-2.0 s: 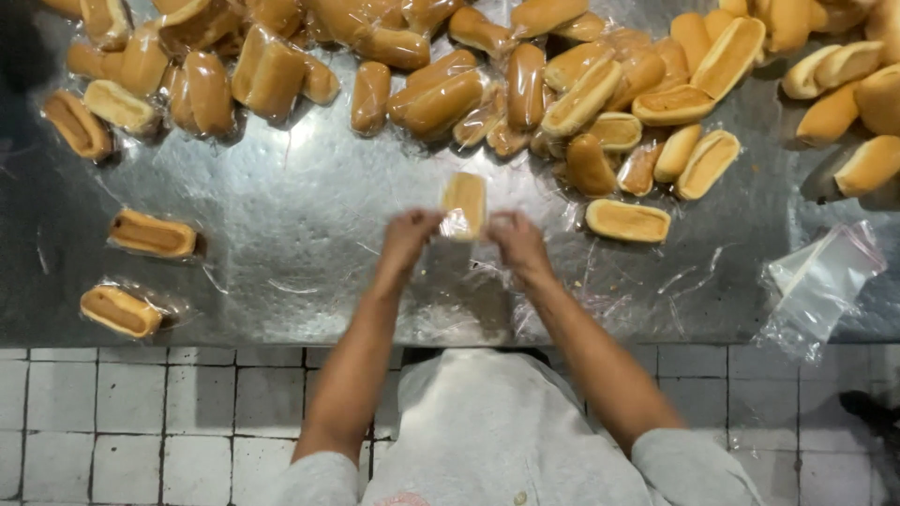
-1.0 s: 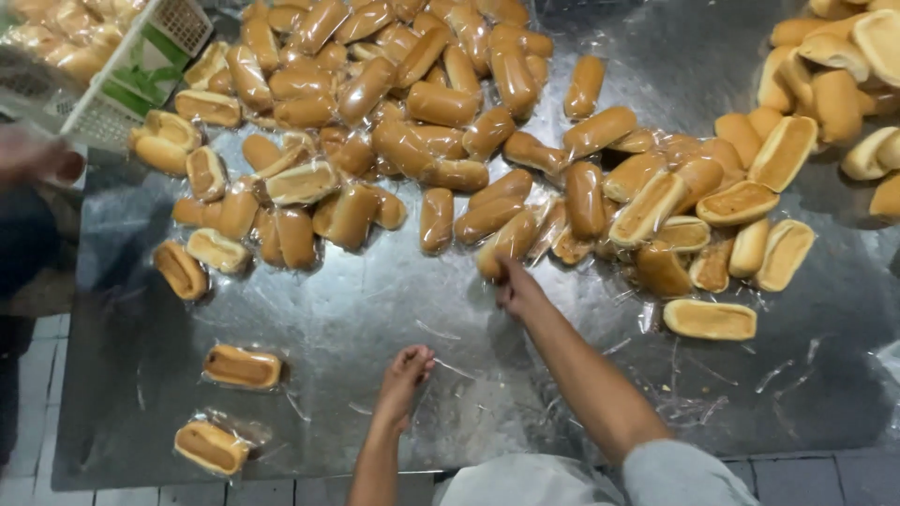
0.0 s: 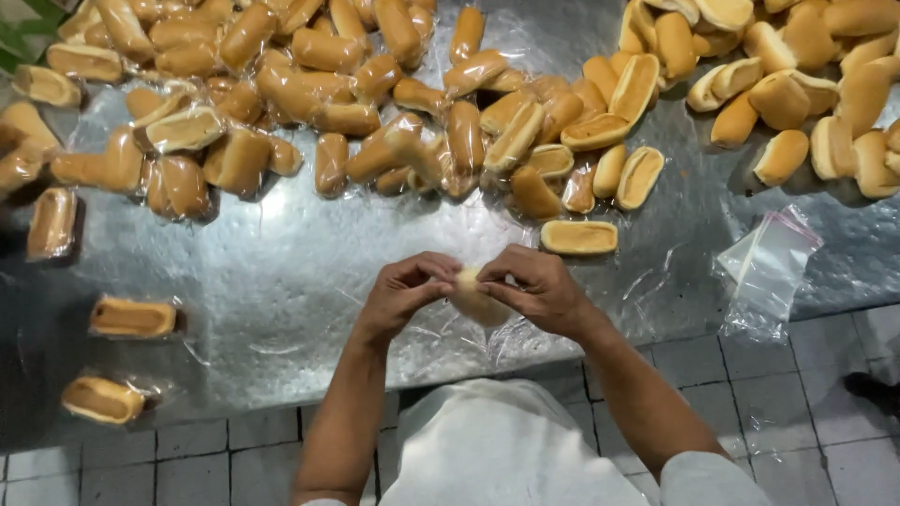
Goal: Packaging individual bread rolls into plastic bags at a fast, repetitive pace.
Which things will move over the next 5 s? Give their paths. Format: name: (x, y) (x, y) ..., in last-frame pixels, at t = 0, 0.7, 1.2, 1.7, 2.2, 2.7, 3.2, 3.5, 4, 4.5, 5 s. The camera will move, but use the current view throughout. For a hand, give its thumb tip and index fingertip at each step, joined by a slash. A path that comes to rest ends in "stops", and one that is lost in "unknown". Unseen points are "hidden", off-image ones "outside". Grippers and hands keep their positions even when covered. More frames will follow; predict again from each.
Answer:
bread roll in clear bag: (477, 294) (465, 324) (447, 291) (462, 302) (448, 282) (447, 283) (245, 179) (110, 138) stops
bread roll in clear bag: hidden (387, 211) (387, 211) (387, 211) (387, 211) (387, 211) (387, 211) (383, 232) (397, 259) (471, 287) (471, 314)
left hand: (458, 293)/(455, 281) (462, 327)/(463, 316) (439, 303)/(438, 301) (463, 312)/(465, 297) (433, 236)/(431, 238) (418, 306)/(407, 297) (232, 261)/(245, 255) (330, 283)/(336, 287) (417, 283)/(409, 250) (454, 297)/(446, 287) (466, 318)/(469, 305)
right hand: (478, 287)/(475, 283) (460, 347)/(470, 338) (450, 313)/(458, 303) (462, 329)/(475, 323) (475, 296)/(475, 239) (459, 308)/(461, 307) (406, 243)/(416, 215) (390, 256)/(407, 240) (409, 252)/(405, 225) (473, 297)/(471, 292) (463, 334)/(476, 328)

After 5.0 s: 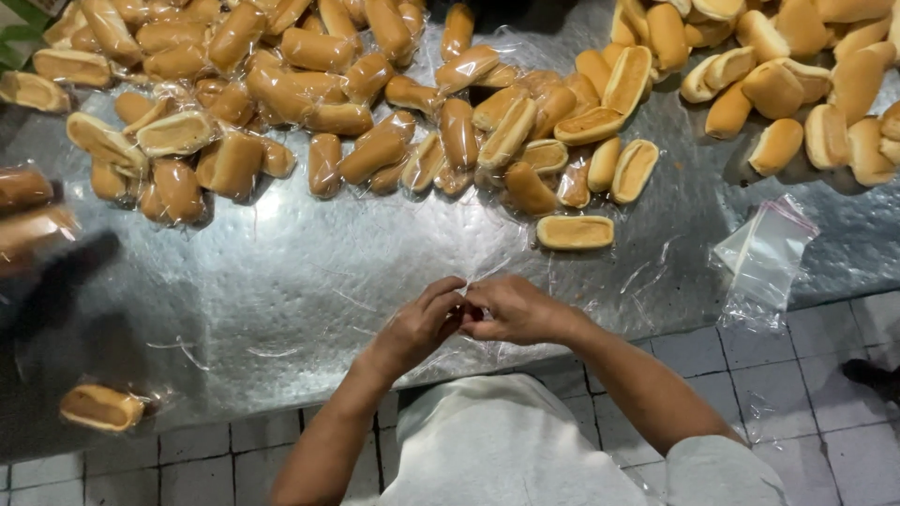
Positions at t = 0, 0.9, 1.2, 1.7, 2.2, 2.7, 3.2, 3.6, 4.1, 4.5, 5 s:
bread roll in clear bag: (468, 308) (422, 256) (428, 283) (154, 164) stops
bread roll in clear bag: (375, 153) (375, 153) (375, 153) (371, 152) (348, 237) (432, 287) (456, 283) (450, 291) (442, 304) (417, 292) (435, 289)
left hand: (464, 312)/(466, 298) (403, 260)/(400, 261) (426, 310)/(421, 289) (240, 301)/(257, 298) (340, 225)/(338, 223) (431, 298)/(427, 248) (442, 287)/(443, 280) (445, 299)/(446, 302) (436, 301)/(427, 299) (393, 227)/(396, 236) (422, 317)/(420, 291)
right hand: (460, 327)/(474, 322) (445, 261)/(450, 255) (443, 292)/(444, 295) (392, 169)/(385, 134) (358, 250)/(377, 232) (428, 272)/(427, 263) (475, 291)/(480, 284) (462, 303)/(470, 298) (471, 306)/(470, 300) (446, 271)/(442, 233) (450, 300)/(451, 302)

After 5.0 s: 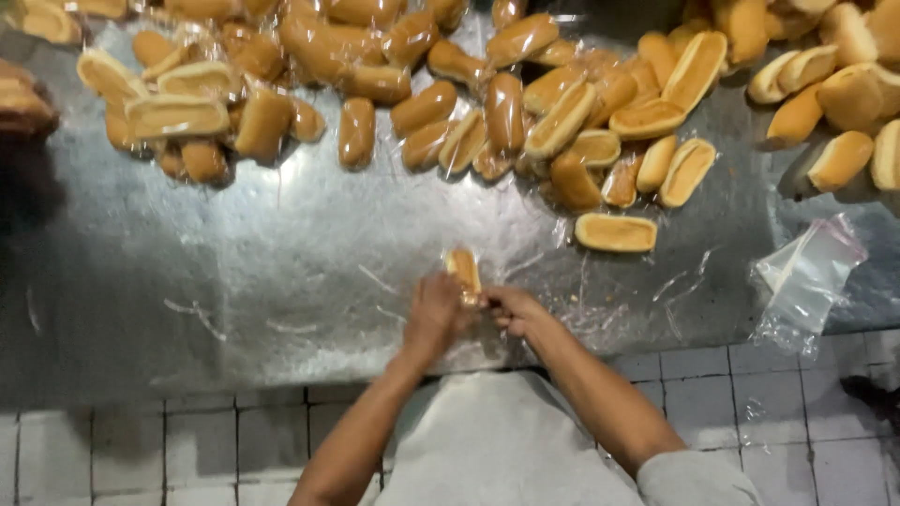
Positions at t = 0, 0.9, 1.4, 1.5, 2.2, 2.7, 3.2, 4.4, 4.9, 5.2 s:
bread roll in clear bag: (463, 275) (289, 167) stops
bread roll in clear bag: (505, 112) (486, 210) (522, 301) (534, 298) (554, 334) (524, 301) (507, 310) (510, 300) (516, 311) (504, 277)
left hand: (450, 304)/(451, 278) (402, 263)/(396, 244) (501, 302)/(501, 298) (508, 302)/(508, 295) (543, 333)/(561, 321) (511, 308)/(510, 308) (508, 320)/(514, 306) (513, 311)/(513, 312) (508, 297)/(503, 296) (515, 233)/(507, 243)
right hand: (481, 290)/(481, 292) (504, 191)/(506, 189) (535, 308)/(533, 304) (549, 310)/(545, 305) (541, 360)/(552, 352) (536, 324)/(542, 315) (505, 334)/(522, 329) (514, 324)/(519, 316) (559, 323)/(569, 333) (558, 300)/(558, 235)

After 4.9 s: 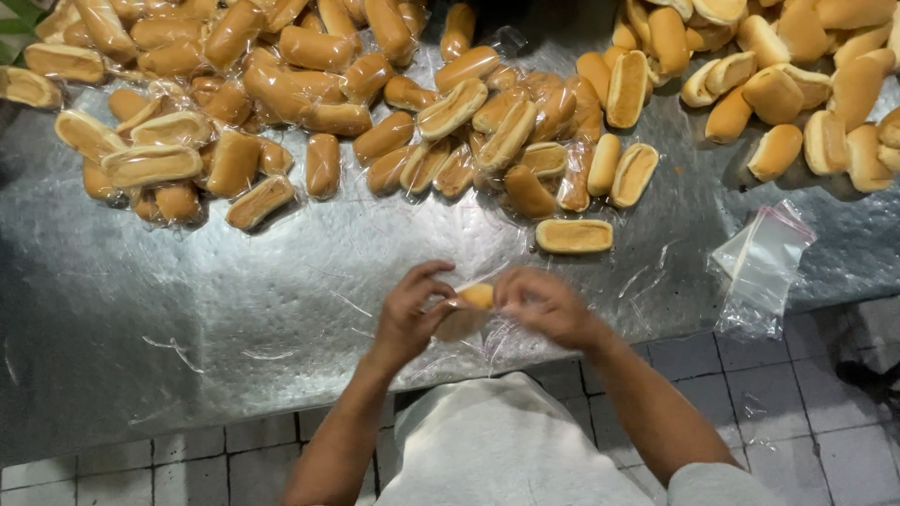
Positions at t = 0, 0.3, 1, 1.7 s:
bread roll in clear bag: (468, 308) (458, 278) (424, 294) (212, 98)
left hand: (457, 294)/(452, 293) (449, 229)/(443, 239) (451, 325)/(443, 292) (322, 266)/(324, 273)
right hand: (503, 311)/(515, 321) (498, 289)/(494, 229) (453, 299)/(452, 298) (541, 237)/(549, 235)

